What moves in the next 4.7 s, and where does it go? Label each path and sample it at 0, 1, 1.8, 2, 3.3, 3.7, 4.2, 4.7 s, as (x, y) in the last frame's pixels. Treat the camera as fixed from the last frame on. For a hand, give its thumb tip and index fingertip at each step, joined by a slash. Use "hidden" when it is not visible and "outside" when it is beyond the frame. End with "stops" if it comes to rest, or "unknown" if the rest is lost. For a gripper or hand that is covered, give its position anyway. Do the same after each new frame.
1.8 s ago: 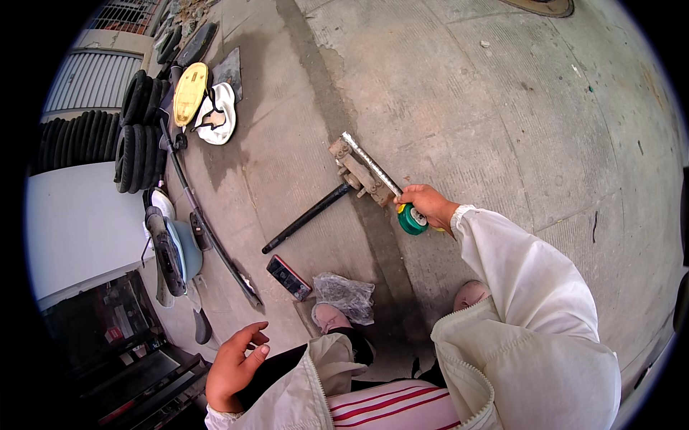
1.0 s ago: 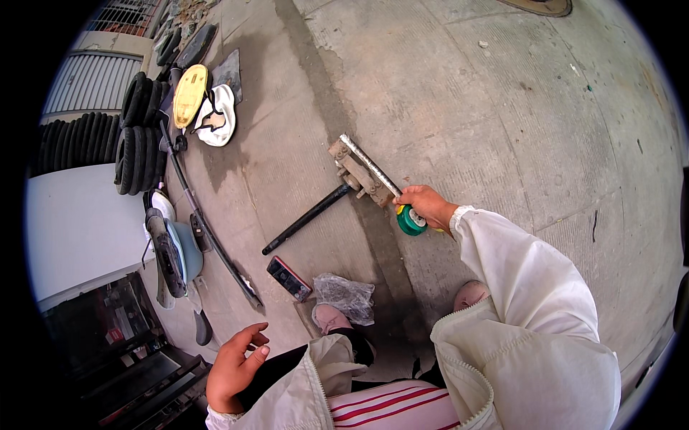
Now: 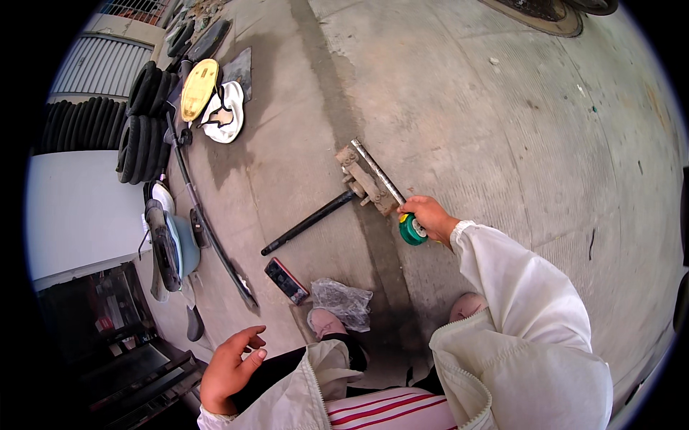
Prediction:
green tape measure: (411, 229) (440, 249) (468, 261) (468, 254) (154, 254) (149, 222) (161, 217) (198, 253)
rusty fork yoke with black steering stem: (361, 185) (361, 185) (361, 187) (352, 176) (181, 212) (161, 234) (170, 227) (185, 226)
left hand: (265, 353)/(262, 330) (275, 349)/(271, 322) (364, 162)/(344, 155) (340, 161)/(320, 155) (180, 211)/(167, 201) (174, 218)/(143, 222) (179, 216)/(158, 216) (175, 222)/(158, 218)
right hand: (401, 206)/(399, 210) (436, 218)/(429, 229) (469, 229)/(460, 238) (469, 221)/(460, 231) (146, 199)/(173, 236) (150, 211)/(165, 227) (162, 209)/(178, 222) (181, 224)/(199, 235)

